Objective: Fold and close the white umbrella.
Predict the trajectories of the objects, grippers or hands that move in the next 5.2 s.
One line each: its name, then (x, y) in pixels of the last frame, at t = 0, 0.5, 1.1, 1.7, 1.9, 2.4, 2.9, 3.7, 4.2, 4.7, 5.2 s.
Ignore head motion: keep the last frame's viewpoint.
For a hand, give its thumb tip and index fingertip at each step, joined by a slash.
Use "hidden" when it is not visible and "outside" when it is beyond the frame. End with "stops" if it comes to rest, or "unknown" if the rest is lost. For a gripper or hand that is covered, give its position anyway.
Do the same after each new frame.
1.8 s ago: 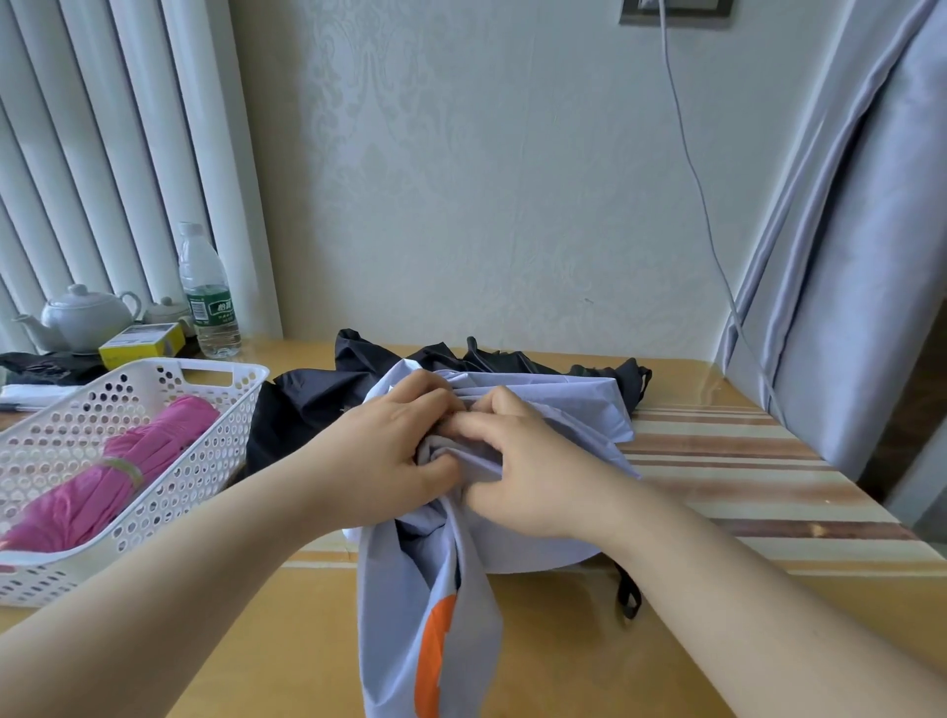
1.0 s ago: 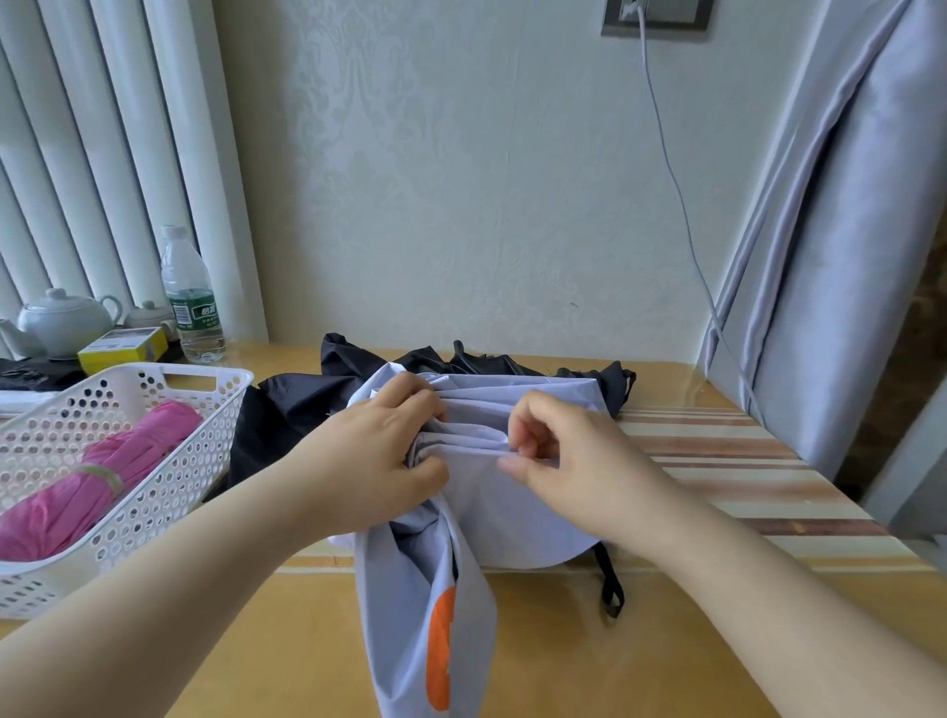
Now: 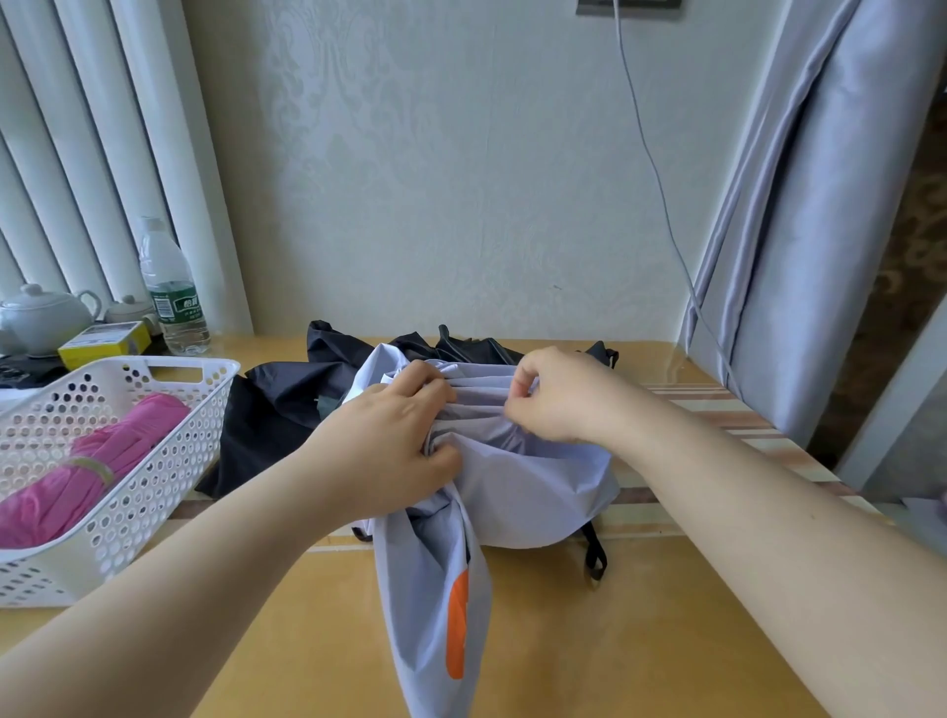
white folding umbrella: (476, 466) (468, 466) (468, 460) (452, 459) (453, 461) (459, 464) (453, 461) (451, 445) (442, 429) (448, 441) (434, 436)
left hand: (450, 439)/(450, 398) (438, 428)/(445, 393) (433, 421)/(441, 376) (412, 410)/(420, 380) (416, 417)/(428, 380) (429, 403)/(434, 386) (417, 402)/(429, 380) (387, 394)/(406, 374) (377, 381)/(387, 367) (375, 396)/(387, 383) (353, 394)/(361, 386)
right hand: (503, 403)/(509, 415) (498, 436)/(502, 445) (489, 429)/(475, 400) (486, 419)/(484, 408) (487, 427)/(480, 409) (439, 417)/(431, 407) (484, 420)/(456, 414) (552, 432)/(550, 433) (549, 366)/(517, 362) (588, 363)/(567, 340) (586, 381)/(575, 350)

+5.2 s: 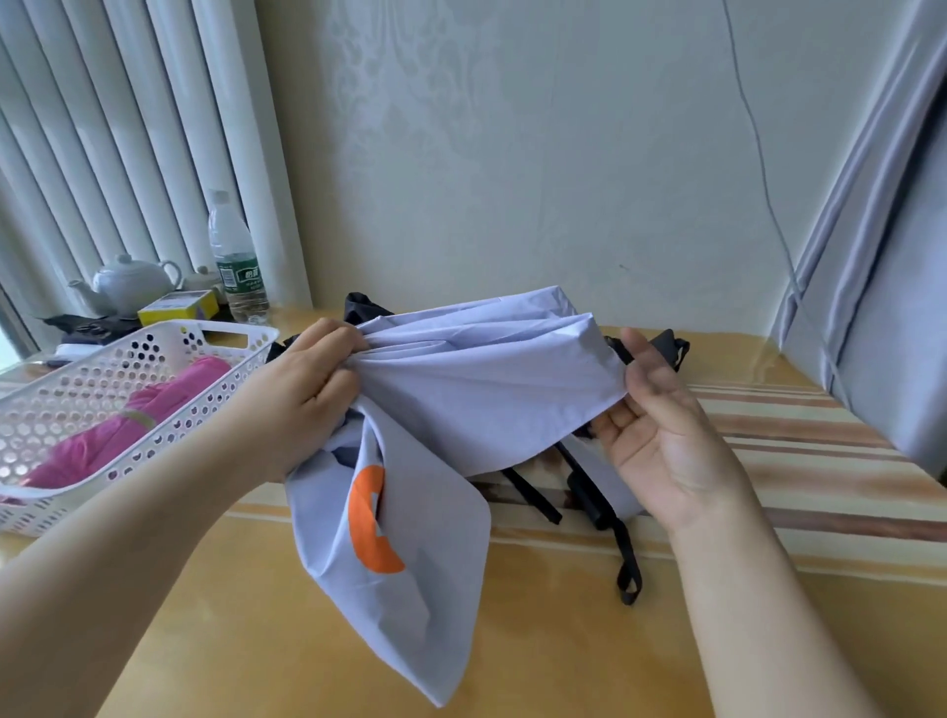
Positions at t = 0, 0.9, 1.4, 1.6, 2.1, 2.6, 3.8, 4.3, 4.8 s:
white folding umbrella: (441, 417) (462, 430) (461, 443) (455, 433) (444, 429) (421, 451) (382, 470) (409, 486) (415, 487)
left hand: (351, 363)/(372, 358) (390, 365)/(413, 357) (409, 405)/(430, 391) (414, 398)/(439, 397) (422, 391)/(438, 396) (408, 382)/(421, 395) (384, 439)/(421, 364) (394, 451)/(435, 399) (391, 416)/(438, 415)
right hand: (627, 367)/(619, 330) (571, 387)/(581, 375) (652, 347)/(641, 367) (598, 309)/(612, 326) (460, 417)/(444, 360) (421, 421)/(431, 395) (415, 435)/(389, 390) (420, 437)/(413, 439) (455, 441)/(427, 415)

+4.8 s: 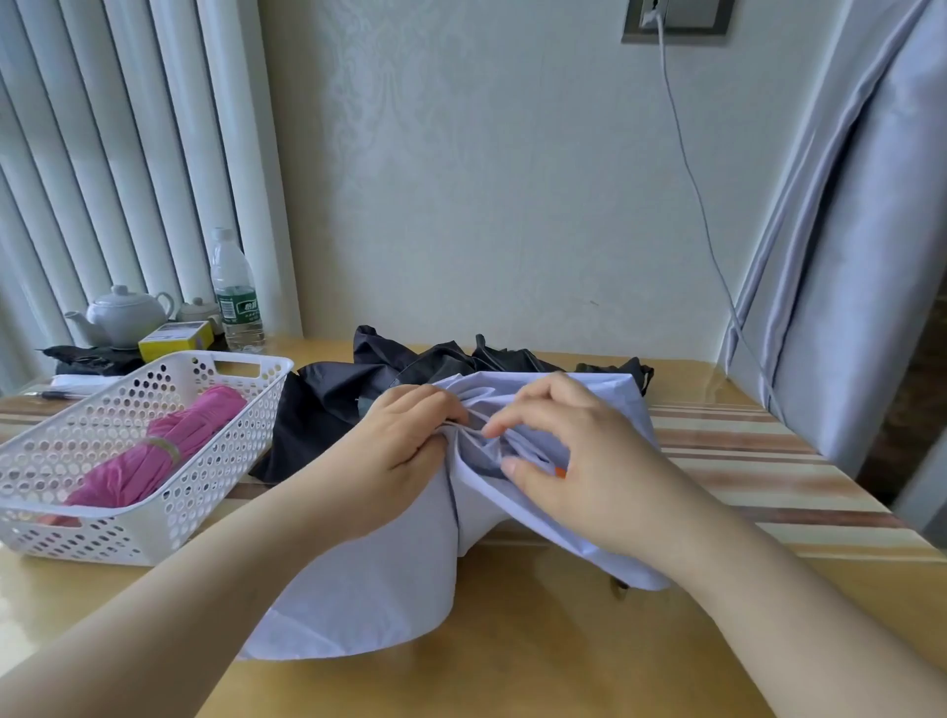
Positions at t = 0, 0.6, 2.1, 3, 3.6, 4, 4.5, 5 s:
white folding umbrella: (466, 489) (470, 465) (464, 483) (475, 483) (456, 461) (464, 451) (492, 463) (499, 462)
left hand: (443, 432)/(476, 431) (426, 418)/(450, 404) (447, 433)/(458, 395) (469, 430)/(465, 413) (406, 404)/(435, 386) (419, 407)/(432, 392) (443, 406)/(449, 408) (448, 408)/(448, 409)
right hand: (498, 450)/(477, 429) (602, 401)/(603, 408) (467, 457)/(494, 470) (484, 444)/(433, 405) (587, 432)/(602, 430) (625, 398)/(583, 405) (652, 373)/(658, 358) (667, 384)/(670, 370)

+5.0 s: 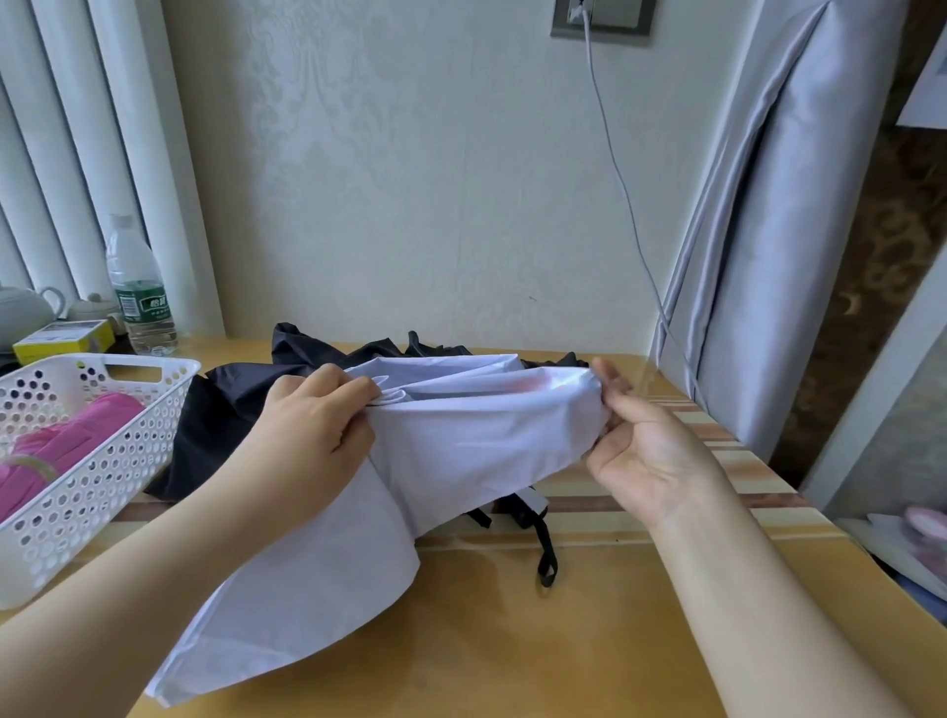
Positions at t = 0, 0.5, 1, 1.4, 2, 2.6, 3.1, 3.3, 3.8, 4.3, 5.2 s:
white folding umbrella: (414, 466) (420, 476) (403, 472) (414, 478) (402, 473) (398, 477) (391, 475) (383, 492) (349, 500) (367, 478) (378, 454)
left hand: (358, 410)/(362, 412) (371, 421)/(380, 422) (355, 421)/(364, 418) (366, 416)/(370, 425) (355, 417)/(352, 421) (363, 422)/(361, 420) (383, 407)/(369, 429) (405, 434)/(415, 384) (347, 436)/(373, 408) (265, 500)/(257, 500) (254, 370)/(260, 369)
right hand: (586, 379)/(588, 365) (560, 391)/(528, 387) (564, 420)/(557, 410) (509, 443)/(503, 423) (568, 389)/(580, 393) (505, 408)/(536, 410) (424, 457)/(423, 452) (372, 460)/(397, 422) (339, 449)/(388, 401) (379, 429)/(430, 343) (408, 445)/(453, 444)

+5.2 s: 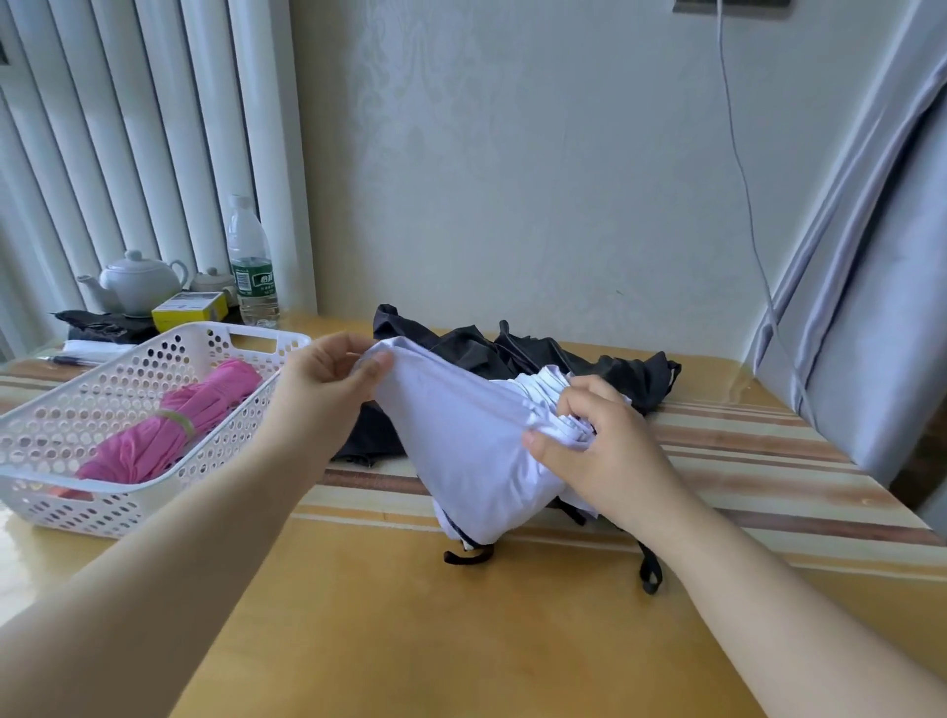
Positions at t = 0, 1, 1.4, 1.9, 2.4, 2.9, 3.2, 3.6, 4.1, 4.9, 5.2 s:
white folding umbrella: (496, 441) (496, 307) (503, 487) (503, 496) (504, 504) (512, 503) (520, 501) (513, 502) (512, 507) (494, 505) (496, 505)
left hand: (383, 350)/(390, 350) (462, 313)/(456, 321) (480, 510)/(443, 525) (474, 514)/(454, 463) (459, 502)/(452, 529) (485, 534)/(458, 481) (477, 543)/(448, 503) (459, 513)/(446, 520) (478, 537)/(448, 529) (468, 511)/(450, 519) (467, 517)/(426, 534)
right hand: (524, 435)/(570, 439) (528, 318)/(565, 266) (523, 490)/(546, 462) (532, 507)/(545, 478) (526, 510)/(544, 478) (562, 484)/(565, 488) (566, 482)/(568, 484) (562, 480)/(567, 484) (549, 486)/(561, 501) (481, 593)/(484, 511) (509, 553)/(477, 488)

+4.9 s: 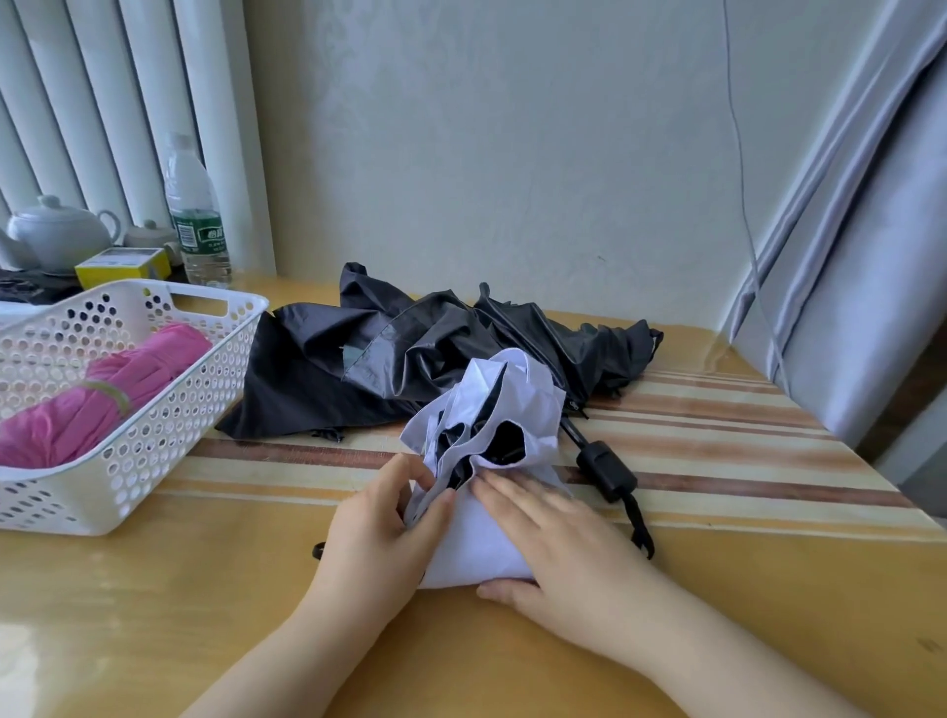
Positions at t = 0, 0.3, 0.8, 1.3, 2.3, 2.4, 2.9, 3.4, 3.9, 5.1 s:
white folding umbrella: (481, 481) (483, 481) (500, 480) (505, 383) (478, 428) (482, 436) (488, 477) (477, 471) (483, 489) (484, 520)
left hand: (453, 489)/(433, 497) (451, 494)/(405, 513) (482, 517)/(457, 518) (438, 452)/(451, 463) (460, 453)/(423, 428) (454, 465)/(431, 442) (459, 501)/(427, 464) (471, 526)/(440, 498) (446, 471)/(415, 498) (450, 526)/(417, 449)
right hand: (468, 577)/(469, 487) (502, 534)/(461, 463) (530, 504)/(595, 459) (532, 397)/(512, 396) (472, 469)/(519, 406) (485, 488)/(500, 416) (493, 518)/(515, 431) (482, 475)/(511, 368) (476, 468)/(540, 372) (498, 515)/(504, 528)

